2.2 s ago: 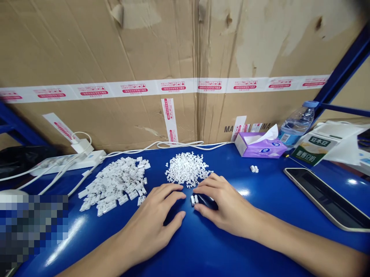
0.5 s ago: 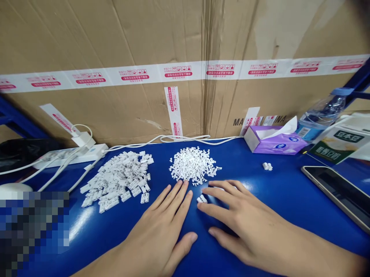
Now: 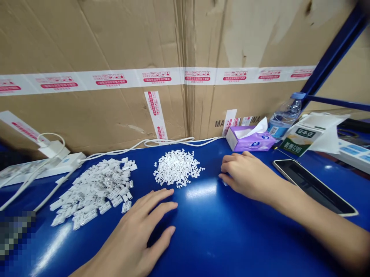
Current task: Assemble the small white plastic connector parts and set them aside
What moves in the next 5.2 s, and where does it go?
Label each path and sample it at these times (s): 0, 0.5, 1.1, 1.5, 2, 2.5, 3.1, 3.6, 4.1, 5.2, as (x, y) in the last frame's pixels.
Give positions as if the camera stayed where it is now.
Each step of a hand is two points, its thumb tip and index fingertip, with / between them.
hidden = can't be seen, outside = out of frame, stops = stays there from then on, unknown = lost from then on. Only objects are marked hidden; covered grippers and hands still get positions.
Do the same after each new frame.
white plastic connector: (224, 182) (233, 171) (244, 159) stops
white plastic connector: (127, 206) (127, 206) (127, 206) (127, 206) (126, 207) (153, 209) (172, 205) (175, 204) (176, 204) (187, 202)
left hand: (171, 225)/(178, 207) (162, 215)/(166, 226) (160, 203)/(160, 210) (118, 192)/(125, 187) (121, 211)/(124, 209) (153, 210)/(154, 213) (168, 210)/(171, 200) (170, 208)/(174, 205) (178, 213)/(176, 205) (188, 207)/(188, 202)
right hand: (222, 174)/(226, 178) (234, 161)/(244, 163) (200, 191)/(194, 183) (196, 203)/(187, 193) (196, 200)/(188, 193) (201, 185)/(195, 181) (200, 186)/(195, 184) (198, 190)/(188, 183) stops

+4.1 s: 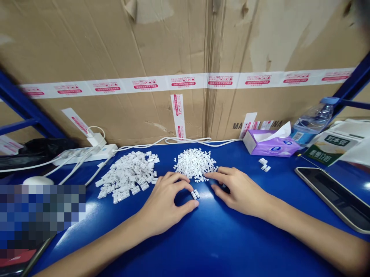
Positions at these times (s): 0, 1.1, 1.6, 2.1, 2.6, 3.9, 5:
white plastic connector: (195, 195) (205, 194) stops
tiny white plastic insert: hidden (208, 180) (211, 182) (211, 187) (208, 193) stops
left hand: (197, 202)/(195, 196) (206, 199)/(205, 194) (205, 201)/(203, 194) (204, 199)/(203, 196) (203, 201)/(203, 197) (203, 198)/(203, 197) (203, 197)/(203, 196)
right hand: (214, 186)/(204, 178) (213, 185)/(205, 180) (218, 181)/(211, 185) (215, 188)/(208, 190) (208, 197)/(207, 199) (208, 196)/(202, 192) (206, 194)/(204, 185)

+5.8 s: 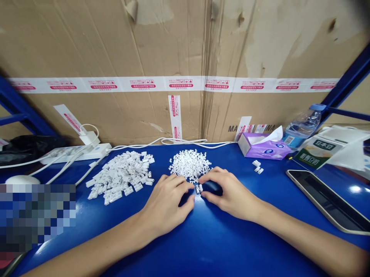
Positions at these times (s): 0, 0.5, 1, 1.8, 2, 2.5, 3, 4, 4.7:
white plastic connector: (199, 189) (199, 189) (199, 189) (199, 189) (199, 189) (198, 192) (198, 194) (197, 198) (197, 199)
tiny white plastic insert: hidden hidden hidden (186, 185) (191, 187) (192, 191) (193, 193) (195, 198) (194, 199)
left hand: (191, 194)/(195, 191) (177, 181)/(182, 178) (180, 182)/(185, 179) (183, 185)/(186, 189) (189, 188)/(194, 187) (195, 197)/(193, 201) (196, 197)/(200, 193) (198, 202)/(202, 197) (197, 203)/(196, 201)
right hand: (203, 194)/(198, 185) (206, 195)/(201, 185) (207, 194)/(200, 186) (206, 194)/(199, 188) (204, 195)/(198, 187) (203, 195)/(198, 190) (203, 199)/(201, 196) (202, 202)/(200, 201) (201, 203)/(196, 201)

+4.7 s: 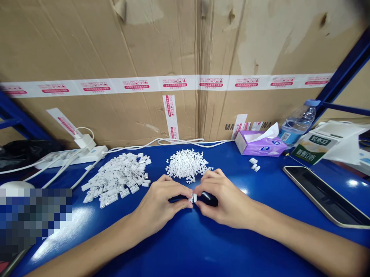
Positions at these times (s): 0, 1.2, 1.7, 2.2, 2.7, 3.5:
white plastic connector: (193, 199) (194, 197) (191, 198) (180, 203) (194, 192) (194, 172)
left hand: (194, 203)/(192, 201) (193, 204)/(192, 206) (192, 195)/(196, 185) (191, 199)/(192, 183) (189, 193)/(193, 191) (186, 224)/(190, 195)
right hand: (197, 203)/(192, 201) (198, 203)/(192, 199) (199, 201)/(193, 198) (199, 202)/(190, 198) (201, 194)/(195, 190) (203, 214)/(197, 183)

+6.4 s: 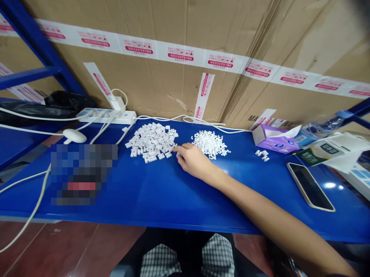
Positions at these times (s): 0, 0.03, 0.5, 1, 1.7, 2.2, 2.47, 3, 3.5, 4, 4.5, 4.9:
white plastic connector: (175, 148) (175, 149) (214, 161) stops
right hand: (180, 155)/(173, 153) (181, 155)/(174, 153) (219, 166)/(212, 165) (220, 162)/(216, 165) (217, 168)/(216, 164) (218, 165)/(215, 160) (220, 160)/(214, 155) (219, 160)/(217, 161) (221, 160)/(218, 163) (219, 160)/(214, 162) (220, 164)/(219, 167) (219, 165)/(217, 167)

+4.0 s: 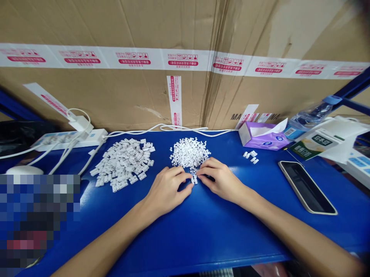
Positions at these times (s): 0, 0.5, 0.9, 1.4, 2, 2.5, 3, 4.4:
left hand: (191, 183)/(193, 179) (191, 183)/(193, 180) (191, 183)/(193, 181) (191, 183)/(193, 181) (193, 184)/(195, 181) (194, 185)/(196, 182) (192, 183)/(195, 179) (183, 172)/(188, 167)
right hand: (200, 175)/(196, 177) (201, 180)/(200, 185) (199, 182)/(198, 186) (199, 183)/(197, 187) (199, 180)/(195, 170) (196, 183)/(198, 173) (200, 185)/(195, 179) (205, 188)/(195, 178)

